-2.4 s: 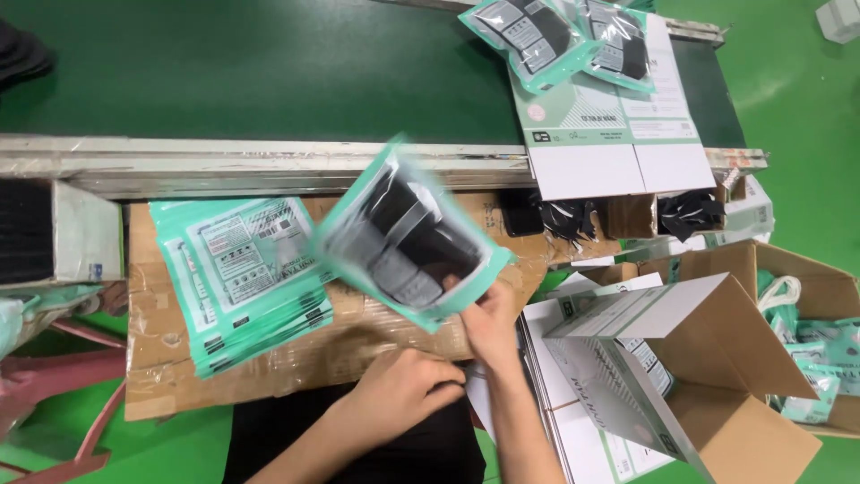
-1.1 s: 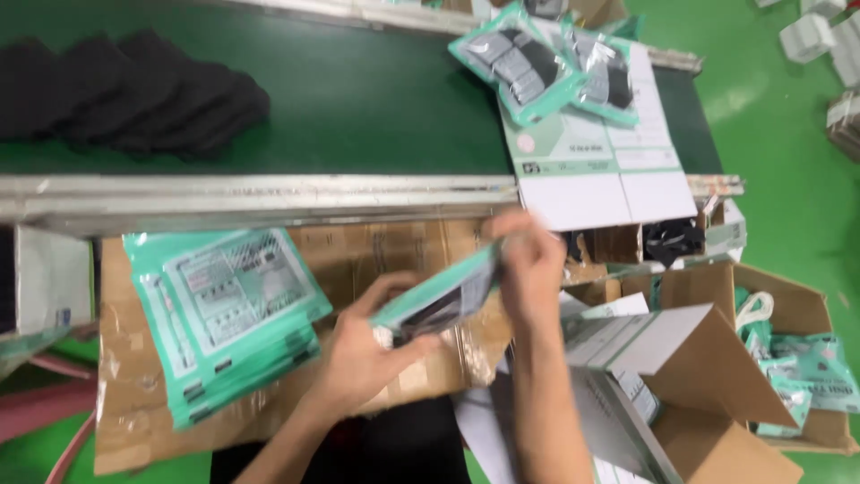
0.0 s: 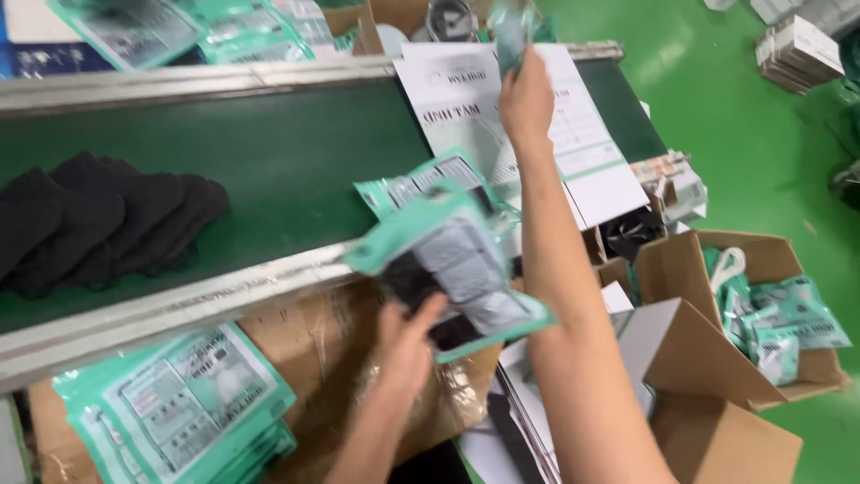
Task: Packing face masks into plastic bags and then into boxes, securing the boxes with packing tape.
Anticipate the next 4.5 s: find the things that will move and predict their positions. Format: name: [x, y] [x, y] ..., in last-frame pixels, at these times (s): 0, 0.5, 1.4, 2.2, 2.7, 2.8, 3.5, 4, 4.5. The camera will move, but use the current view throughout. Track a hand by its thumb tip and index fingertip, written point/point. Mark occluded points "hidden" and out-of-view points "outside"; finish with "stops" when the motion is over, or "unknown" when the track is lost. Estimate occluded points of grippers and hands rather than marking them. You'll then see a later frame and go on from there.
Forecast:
teal bag of black masks: [450, 276] [372, 273] [571, 396] hidden hidden hidden hidden hidden hidden
teal bag of black masks: [427, 188] [503, 246] [670, 371] hidden hidden hidden hidden hidden hidden
teal bag of black masks: [511, 34] [472, 208] [715, 385] hidden hidden hidden hidden hidden hidden
stack of black masks: [107, 222] [107, 222] [107, 222] [107, 222] [112, 207] [103, 195] [412, 360] [410, 365] [422, 322]
left hand: [434, 300]/[425, 280] [376, 298]/[363, 260] [559, 416]/[561, 372] [286, 476]/[287, 439] outside [84, 329]/[24, 277] outside/[302, 395] [378, 463]/[330, 398] outside
right hand: [521, 74]/[533, 52] [493, 195]/[494, 204] [714, 423]/[705, 377] [694, 398]/[674, 380] unknown

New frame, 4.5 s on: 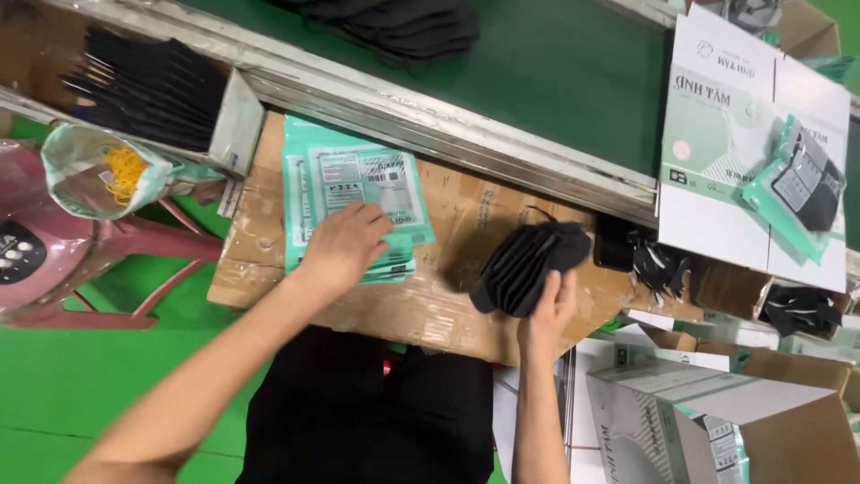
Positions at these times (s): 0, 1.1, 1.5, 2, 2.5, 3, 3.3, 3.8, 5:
teal bag of black masks: [798, 186] [798, 186] [798, 186] [798, 186] [798, 186] [798, 186] [798, 186] [852, 223] outside
stack of black masks: [531, 266] [468, 252] [495, 203] [454, 291] [463, 301] [478, 332] [480, 301] hidden hidden
teal plastic mask bag: [363, 191] [435, 189] [473, 206] [473, 292] [494, 289] [498, 327] [514, 294] outside hidden
left hand: [386, 245]/[388, 237] [444, 264]/[440, 243] [486, 301]/[487, 286] [500, 289]/[506, 270] [464, 255]/[473, 247] [505, 292]/[503, 284] [503, 214]/[503, 201] [399, 125]/[406, 89] [690, 270]/[736, 236]
right hand: [553, 273]/[555, 253] [493, 263]/[513, 237] [492, 275]/[489, 256] [517, 322]/[529, 304] [562, 311]/[599, 282] [592, 304]/[591, 306] [560, 330]/[561, 314] [850, 244]/outside outside

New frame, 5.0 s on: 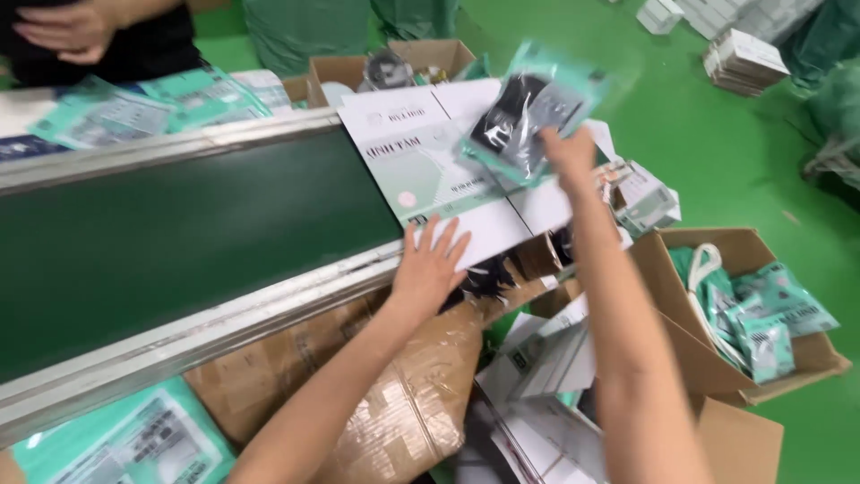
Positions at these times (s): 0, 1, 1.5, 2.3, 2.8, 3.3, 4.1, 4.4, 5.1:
teal bag of black masks: [531, 114] [604, 399] [591, 437] outside stops
stack of black masks: hidden outside outside [305, 452] [331, 429] outside outside outside outside
teal plastic mask bag: [128, 444] [128, 444] [128, 444] [128, 444] [128, 444] outside [173, 464] [146, 461] outside
left hand: [465, 278]/[467, 233] [263, 421]/[263, 383] outside outside/[264, 419] outside/[250, 445] outside outside outside outside
right hand: [547, 130]/[557, 133] [630, 365]/[614, 332] [504, 421]/[492, 403] [331, 465]/[342, 378] [370, 417]/[366, 393] outside/[208, 477] outside/[252, 477] outside outside/[348, 483]

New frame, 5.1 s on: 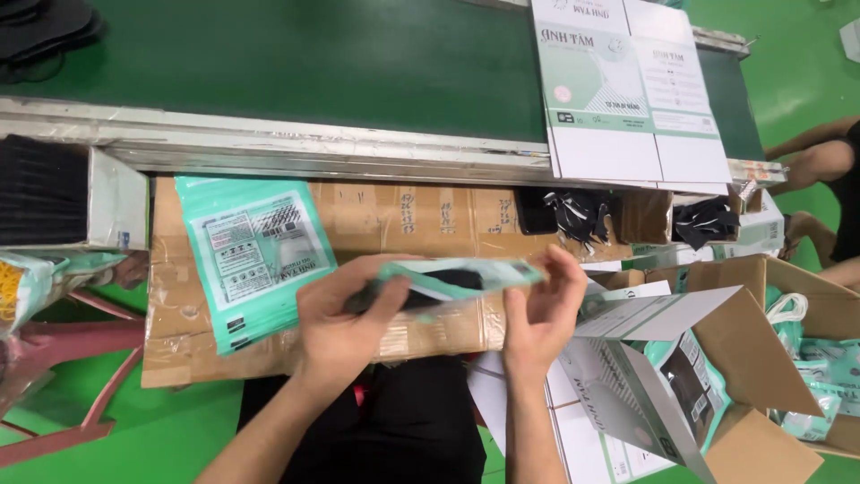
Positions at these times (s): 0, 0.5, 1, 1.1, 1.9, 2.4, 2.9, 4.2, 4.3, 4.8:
stack of black masks: [437, 285] [436, 330] [461, 317] [468, 290] [477, 256] stops
teal plastic mask bag: [450, 282] [453, 321] [470, 300] [480, 282] [488, 257] stops
stack of black masks: [47, 34] [47, 34] [47, 34] [47, 34] [413, 179] [416, 310] [441, 279] [360, 279] [340, 299] [344, 282]
teal plastic mask bag: [258, 253] [258, 253] [258, 253] [258, 253] [258, 253] [258, 253] [258, 253] [221, 249] [234, 248] [218, 240]
stack of empty teal bags: [258, 263] [258, 263] [258, 263] [258, 263] [258, 263] [258, 263] [258, 263] [224, 261] [235, 256] [233, 267]
left hand: [414, 286]/[417, 265] [417, 285]/[417, 279] [439, 279]/[435, 271] [334, 197]/[337, 184] [376, 182]/[391, 158] [415, 341]/[376, 263] [350, 320]/[343, 287] [223, 316]/[175, 281] [219, 320]/[171, 292] [212, 295]/[176, 269]
right hand: [503, 283]/[529, 262] [505, 280]/[506, 283] [487, 284]/[488, 280] [515, 259]/[513, 255] [467, 265]/[506, 222] [405, 330]/[453, 260] [461, 286]/[471, 259] [400, 255]/[387, 256] [379, 269]/[368, 271] [387, 248]/[377, 246]

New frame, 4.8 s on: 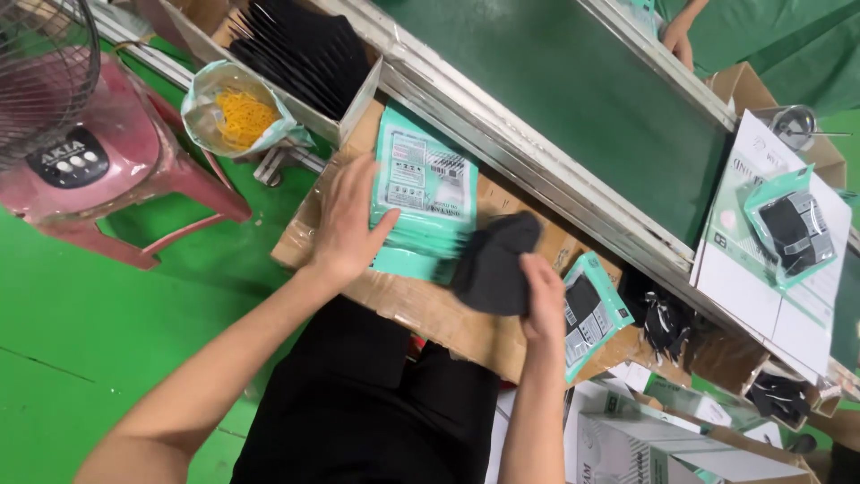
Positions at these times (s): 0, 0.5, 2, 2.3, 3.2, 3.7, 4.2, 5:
stack of black masks: [497, 262] [525, 253] [562, 278] [570, 379] [581, 389] [551, 347] [545, 338] [537, 326]
teal plastic mask bag: [426, 172] [424, 160] [548, 273] [576, 370] [611, 382] [579, 339] [598, 360] [555, 320]
left hand: [397, 210]/[385, 175] [423, 203]/[429, 205] [531, 336]/[533, 325] [573, 420]/[589, 393] [591, 360]/[590, 352] [555, 320]/[557, 318] [565, 353]/[574, 342] [440, 211]/[434, 171]
right hand: [529, 256]/[517, 250] [558, 253]/[542, 242] [532, 334]/[530, 330] [569, 407]/[584, 394] [628, 390]/[623, 377] [603, 356]/[597, 356] [585, 374]/[601, 370] [582, 321]/[578, 301]

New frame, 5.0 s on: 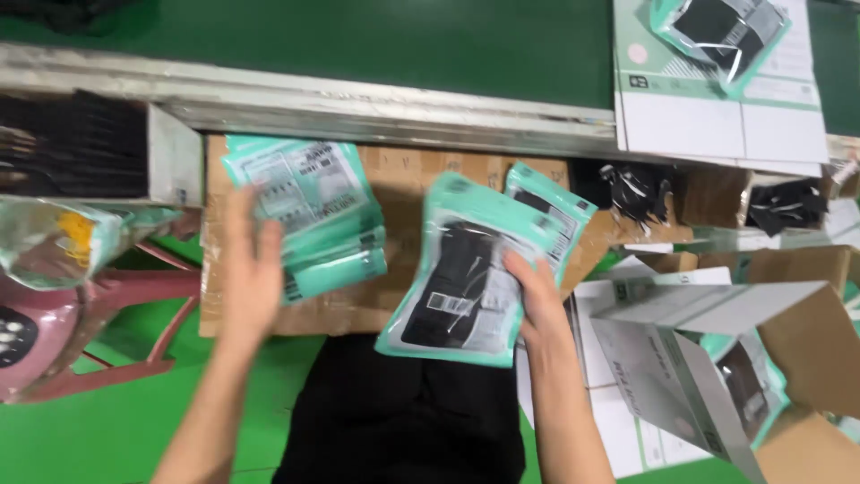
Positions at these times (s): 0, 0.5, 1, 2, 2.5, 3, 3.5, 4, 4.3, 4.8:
teal plastic mask bag: [548, 212] [548, 212] [557, 241] hidden hidden hidden hidden hidden hidden hidden
stack of black masks: [457, 285] [542, 230] [605, 272] [736, 361] hidden hidden hidden hidden hidden hidden
teal plastic mask bag: [468, 273] [553, 234] [551, 265] [748, 370] [755, 405] hidden hidden hidden hidden hidden
white cardboard mask box: [732, 376] [732, 376] [732, 376] [741, 392] [679, 371] [636, 350] [688, 381] [701, 388] [699, 386] [682, 374]
black fabric scrap: hidden hidden hidden hidden hidden hidden hidden hidden [700, 200] [717, 364]
orange packing tape dispenser: hidden hidden hidden hidden [800, 380] [800, 380] [800, 380] [800, 380] [800, 380] [765, 387]
left hand: [292, 234]/[265, 197] [380, 241]/[365, 186] [555, 282]/[541, 235] [749, 343]/[813, 313] [740, 403]/[777, 375] [706, 395]/[745, 379] [701, 356]/[723, 289] [710, 358]/[732, 322] [704, 354]/[725, 317] [683, 345]/[713, 310]
right hand: [496, 258]/[491, 235] [577, 228]/[569, 213] [553, 291]/[576, 265] [714, 386]/[735, 341] [786, 478]/[778, 451] [706, 329]/[690, 312] [729, 353]/[727, 347] [633, 225]/[635, 205] [703, 219]/[705, 208] [746, 408]/[756, 403]

